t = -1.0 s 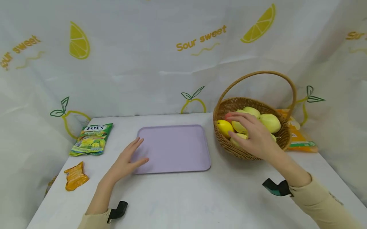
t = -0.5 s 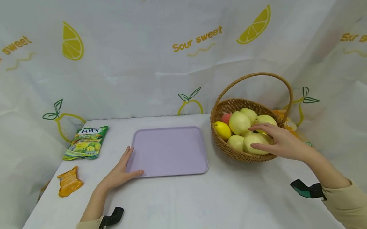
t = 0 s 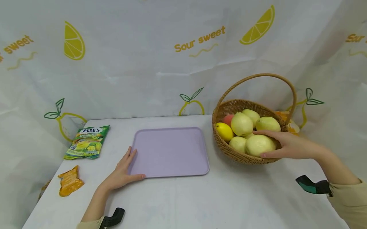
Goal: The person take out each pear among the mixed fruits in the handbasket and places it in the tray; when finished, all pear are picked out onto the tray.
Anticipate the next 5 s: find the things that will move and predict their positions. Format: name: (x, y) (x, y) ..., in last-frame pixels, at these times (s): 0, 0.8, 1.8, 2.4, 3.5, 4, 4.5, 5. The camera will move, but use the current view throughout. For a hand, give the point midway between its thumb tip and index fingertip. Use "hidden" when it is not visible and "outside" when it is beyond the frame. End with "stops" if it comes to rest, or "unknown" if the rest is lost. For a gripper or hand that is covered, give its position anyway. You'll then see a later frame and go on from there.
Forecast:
pale yellow pear: (260, 146) (259, 143) (238, 131) (213, 128) (168, 139) (157, 138) (146, 135) (144, 134)
right hand: (263, 144) (263, 141) (244, 127) (218, 124) (171, 137) (161, 136) (151, 133) (149, 132)

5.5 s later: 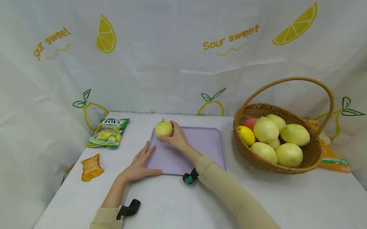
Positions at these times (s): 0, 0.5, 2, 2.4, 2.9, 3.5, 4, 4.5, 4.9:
right hand: (169, 129) (178, 137) (222, 163) (243, 164) (270, 147) (275, 130) (270, 124) (268, 126) (268, 127)

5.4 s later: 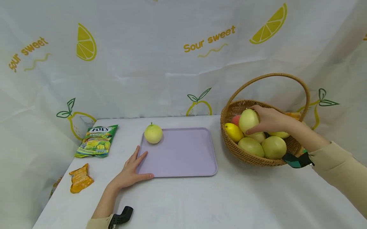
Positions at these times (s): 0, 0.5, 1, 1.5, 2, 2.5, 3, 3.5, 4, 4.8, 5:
pale yellow pear: (250, 122) (249, 125) (240, 125) (224, 125) (204, 129) (192, 134) (183, 135) (179, 133) (177, 133) stops
right hand: (253, 120) (251, 124) (242, 123) (226, 123) (206, 129) (193, 133) (185, 135) (182, 134) stops

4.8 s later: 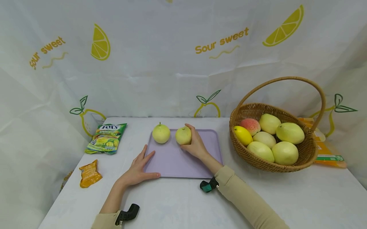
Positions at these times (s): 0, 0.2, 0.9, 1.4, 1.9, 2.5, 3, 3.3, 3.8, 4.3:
right hand: (188, 136) (188, 136) (192, 135) (204, 145) (217, 155) (246, 157) (274, 138) (279, 131) (287, 131) (288, 132)

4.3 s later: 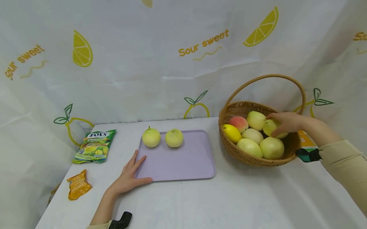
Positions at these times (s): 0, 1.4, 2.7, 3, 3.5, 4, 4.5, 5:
pale yellow pear: (276, 128) (255, 129) (228, 128) (216, 130) (201, 135) (198, 138) stops
right hand: (273, 127) (258, 123) (232, 125) (220, 127) (205, 132) (202, 135) stops

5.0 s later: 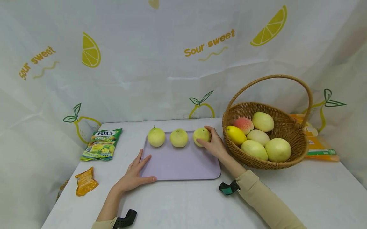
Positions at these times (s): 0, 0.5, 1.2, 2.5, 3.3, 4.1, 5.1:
right hand: (206, 133) (207, 135) (208, 147) (242, 147) (253, 144) (256, 151) (256, 149)

